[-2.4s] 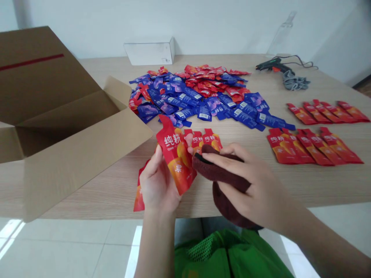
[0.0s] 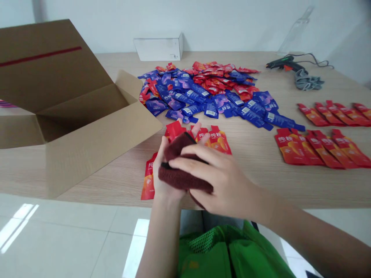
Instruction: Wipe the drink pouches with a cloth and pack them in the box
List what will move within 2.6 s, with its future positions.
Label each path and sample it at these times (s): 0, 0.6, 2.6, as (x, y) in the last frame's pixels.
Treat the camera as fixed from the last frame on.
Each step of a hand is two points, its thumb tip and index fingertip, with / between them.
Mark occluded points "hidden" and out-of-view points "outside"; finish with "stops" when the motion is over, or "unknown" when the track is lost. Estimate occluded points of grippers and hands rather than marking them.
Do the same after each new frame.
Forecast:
dark brown cloth: (183, 166) (197, 203) (244, 88)
red drink pouch: (180, 148) (181, 153) (189, 187)
left hand: (168, 134)/(189, 125) (163, 133)/(179, 118) (167, 189)/(170, 180)
right hand: (192, 181)/(169, 168) (206, 202)/(180, 190) (189, 175)/(188, 160)

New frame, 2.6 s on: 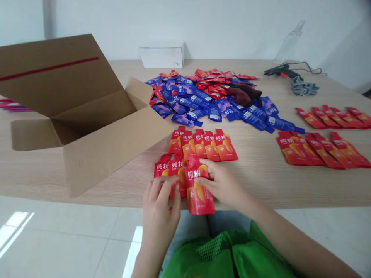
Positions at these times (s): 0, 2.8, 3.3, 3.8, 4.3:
red drink pouch: (199, 188) (192, 173) stops
red drink pouch: hidden (222, 88) (241, 126) (248, 154) (228, 159)
left hand: (179, 189)/(181, 181) (213, 157)/(217, 166) (243, 165)/(236, 179) (256, 180)/(244, 205) (238, 168)/(235, 167)
right hand: (198, 177)/(196, 162) (231, 93)/(231, 101) (249, 144)/(249, 156) (257, 174)/(248, 164) (235, 177)/(230, 166)

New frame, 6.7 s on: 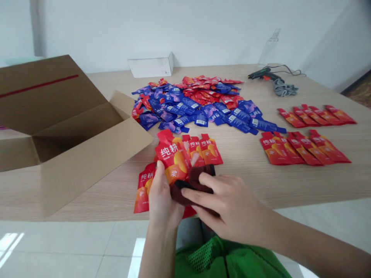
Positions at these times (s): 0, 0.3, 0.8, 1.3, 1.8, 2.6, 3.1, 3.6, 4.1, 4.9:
dark brown cloth: (194, 188) (214, 167) (227, 191) (209, 199) (231, 188) (199, 162) (216, 156) (212, 171) (204, 186) (220, 81)
red drink pouch: (173, 160) (175, 148) (179, 161) (171, 164) (185, 166) (188, 180) (188, 181) (180, 171) (170, 159) (167, 172)
left hand: (166, 159)/(185, 151) (172, 156)/(175, 137) (174, 157)/(178, 152) (165, 161)/(178, 146) (168, 162)/(185, 150) (196, 169)/(199, 157) (190, 167)/(190, 164) (171, 157)/(184, 153) (152, 147)/(182, 138) (145, 167)/(161, 157)
right hand: (194, 202)/(181, 192) (203, 158)/(190, 140) (215, 166)/(198, 153) (200, 189)/(185, 176) (222, 183)/(207, 170) (196, 166)/(183, 159) (210, 153)/(200, 141) (208, 159)/(195, 146) (200, 181)/(184, 168) (215, 70)/(218, 62)

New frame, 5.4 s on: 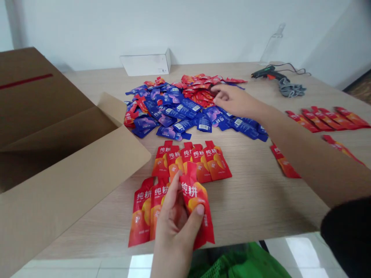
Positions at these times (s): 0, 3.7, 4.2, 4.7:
dark brown cloth: hidden (224, 94) (225, 83) (189, 165)
red drink pouch: (196, 205) (207, 219) stops
right hand: (215, 102)/(211, 97) (219, 83)/(221, 76) (219, 73)/(222, 56) (178, 174)/(150, 163)

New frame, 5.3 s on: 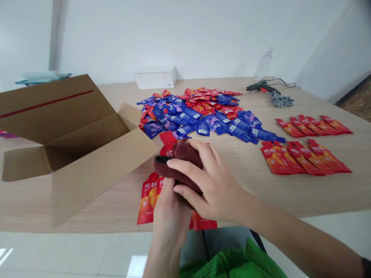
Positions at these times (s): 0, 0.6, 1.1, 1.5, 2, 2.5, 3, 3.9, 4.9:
dark brown cloth: (183, 166) (185, 165) (215, 161) (194, 187) (206, 161) (237, 180) (202, 165) (207, 159) (234, 144)
red drink pouch: (172, 154) (178, 153) (183, 163) (179, 154) (188, 162) (189, 167) (195, 183) (182, 167) (190, 174)
left hand: (172, 168)/(180, 154) (173, 165)/(179, 155) (171, 165)/(180, 153) (169, 159)/(180, 149) (177, 160)/(188, 153) (188, 166)/(189, 156) (198, 177)/(203, 174) (171, 157)/(187, 147) (211, 182)/(195, 162)
right hand: (176, 188)/(166, 165) (190, 171)/(172, 163) (212, 164)/(191, 156) (197, 196)/(184, 194) (204, 167)/(191, 161) (232, 179)/(210, 173) (200, 170)/(185, 167) (204, 166)/(186, 158) (227, 133)/(216, 129)

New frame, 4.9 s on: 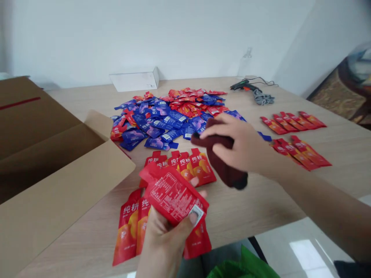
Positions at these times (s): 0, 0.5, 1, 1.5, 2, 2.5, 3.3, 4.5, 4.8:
dark brown cloth: (224, 154) (217, 109) (219, 107) stops
red drink pouch: (175, 197) (182, 198) (188, 199) (233, 218) (228, 212) (228, 217) stops
red drink pouch: (127, 230) (127, 230) (127, 230) (127, 230) (127, 230) (130, 224) outside (117, 275) (95, 277)
red drink pouch: (144, 221) (144, 221) (144, 221) (144, 221) (144, 221) (144, 221) (147, 225) (128, 240) (115, 269)
right hand: (215, 143)/(202, 139) (212, 101)/(211, 99) (210, 170)/(202, 164) (234, 208)/(223, 190) (229, 200)/(230, 185) outside/(114, 254) (131, 274)/(129, 243) (129, 273)/(127, 245) outside

